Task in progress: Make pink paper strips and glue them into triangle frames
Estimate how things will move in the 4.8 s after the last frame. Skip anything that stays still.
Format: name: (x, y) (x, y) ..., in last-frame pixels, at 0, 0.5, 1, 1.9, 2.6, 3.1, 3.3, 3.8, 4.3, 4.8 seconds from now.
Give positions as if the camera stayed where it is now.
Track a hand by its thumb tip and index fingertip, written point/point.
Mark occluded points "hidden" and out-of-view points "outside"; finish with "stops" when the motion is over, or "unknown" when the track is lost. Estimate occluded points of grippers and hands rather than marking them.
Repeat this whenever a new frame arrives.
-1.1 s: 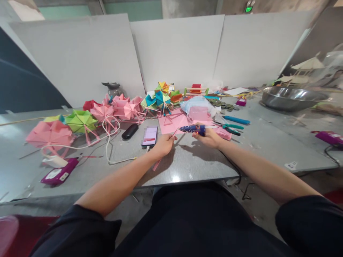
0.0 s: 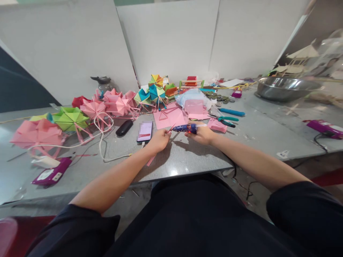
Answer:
blue hot glue gun: (186, 128) (187, 128) (192, 122) (205, 109) (262, 136) (258, 139) stops
long pink paper strip: (161, 144) (161, 144) (161, 144) (162, 144) (176, 166) (177, 171) (178, 171) (178, 171) (178, 169) (177, 173)
left hand: (171, 133)/(172, 138) (170, 135)/(172, 136) (170, 134)/(172, 138) (173, 135)/(175, 141) (174, 167)/(182, 164) (179, 170)/(183, 171) (180, 170)/(185, 168) (179, 170)/(188, 168) (189, 173)/(191, 169) (189, 172)/(190, 175)

